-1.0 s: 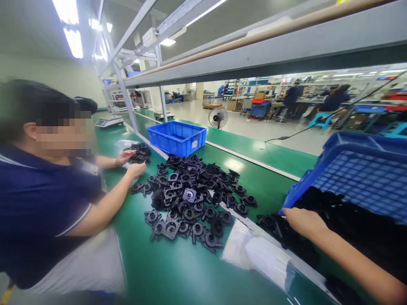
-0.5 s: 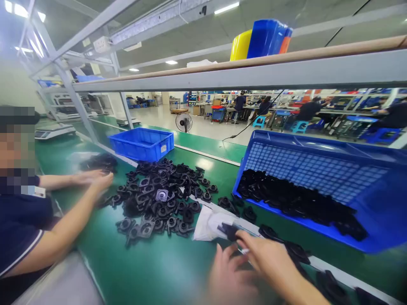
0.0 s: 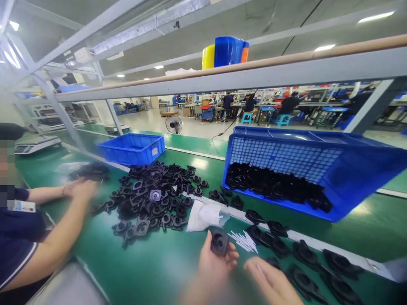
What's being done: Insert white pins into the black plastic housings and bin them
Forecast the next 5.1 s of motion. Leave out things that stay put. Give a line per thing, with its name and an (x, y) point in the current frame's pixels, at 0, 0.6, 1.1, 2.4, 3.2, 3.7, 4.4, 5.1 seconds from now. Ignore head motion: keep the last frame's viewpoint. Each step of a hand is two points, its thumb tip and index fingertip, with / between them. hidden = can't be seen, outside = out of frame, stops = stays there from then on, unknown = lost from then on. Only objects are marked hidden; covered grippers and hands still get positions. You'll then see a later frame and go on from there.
black plastic housing: (219, 242) (212, 238) (232, 255) (246, 268) (247, 275) (251, 274) (252, 274) (243, 277)
left hand: (210, 230)/(228, 238) (201, 225)/(218, 226) (229, 244)/(236, 247) (242, 260)/(249, 261) (251, 287)/(251, 260) (247, 286)/(245, 247) (203, 226)/(223, 225) (220, 255)/(222, 228)

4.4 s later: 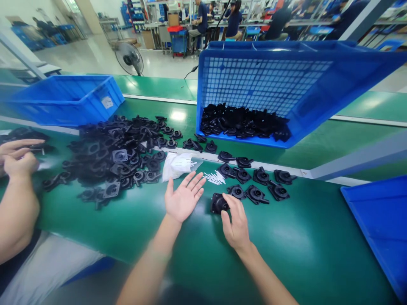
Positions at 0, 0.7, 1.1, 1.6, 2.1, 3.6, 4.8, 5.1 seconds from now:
black plastic housing: (236, 192) (236, 192) (236, 192) (236, 192) (236, 192) (236, 192) (228, 199) (218, 216)
left hand: (174, 177)/(195, 172) (192, 197)/(193, 175) (182, 183)/(192, 174) (177, 184)/(191, 175) (152, 179)/(168, 167) (149, 179)/(166, 167) (228, 219)/(230, 203) (224, 221)/(229, 202)

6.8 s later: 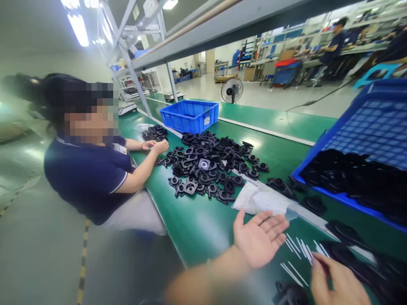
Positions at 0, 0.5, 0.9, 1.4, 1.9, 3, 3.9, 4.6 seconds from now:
black plastic housing: (291, 296) (291, 296) (291, 296) (291, 296) (291, 296) (291, 296) outside (341, 301)
left hand: (241, 207)/(269, 212) (234, 202)/(257, 204) (235, 203)/(260, 205) (244, 205)/(271, 211) (239, 202)/(263, 206) (287, 248)/(294, 250) outside/(309, 304) (274, 226)/(290, 232)
right hand: (303, 258)/(300, 248) (254, 241)/(253, 224) (255, 243)/(254, 225) (249, 238)/(252, 221) (263, 241)/(260, 240) (316, 261)/(307, 255) (305, 240)/(305, 239) (311, 248)/(305, 247)

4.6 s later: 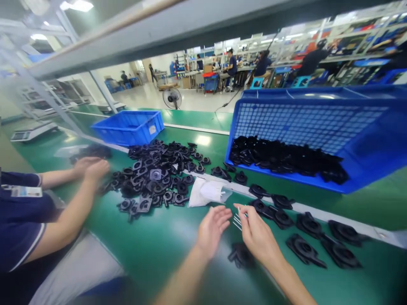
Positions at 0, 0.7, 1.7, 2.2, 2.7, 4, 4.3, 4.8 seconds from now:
black plastic housing: (242, 255) (242, 255) (242, 255) (244, 254) (242, 256) (239, 230) (233, 226) (228, 223)
left hand: (214, 210)/(226, 209) (200, 205)/(223, 202) (212, 212)/(215, 213) (248, 252)/(245, 239) (232, 225)/(232, 223) (233, 221)/(239, 222) (225, 217)/(236, 219) (222, 216)/(232, 221)
right hand: (239, 215)/(237, 216) (221, 245)/(215, 243) (231, 227)/(230, 229) (253, 208)/(250, 208) (241, 223)/(239, 225) (255, 235)/(250, 231) (256, 236)/(253, 234) (254, 236)/(251, 235)

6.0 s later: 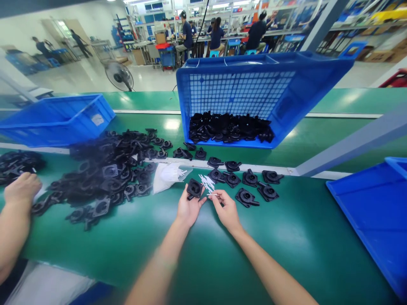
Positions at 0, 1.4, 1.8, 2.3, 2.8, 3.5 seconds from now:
black plastic housing: (194, 190) (194, 195) (197, 196) (201, 199) (202, 199) (215, 212)
left hand: (188, 185)/(196, 183) (189, 189)/(198, 190) (192, 190)/(201, 191) (196, 192)/(203, 191) (196, 192)/(205, 192) (203, 214)/(203, 196)
right hand: (213, 195)/(212, 195) (215, 197)/(212, 196) (214, 197)/(211, 196) (211, 199)/(208, 198) (209, 201)/(206, 202) (217, 210)/(215, 199)

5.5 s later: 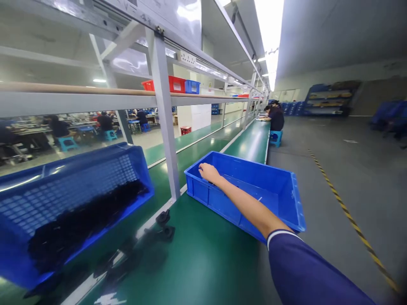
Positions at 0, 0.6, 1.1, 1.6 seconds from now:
right hand: (197, 173)/(198, 171) outside outside outside

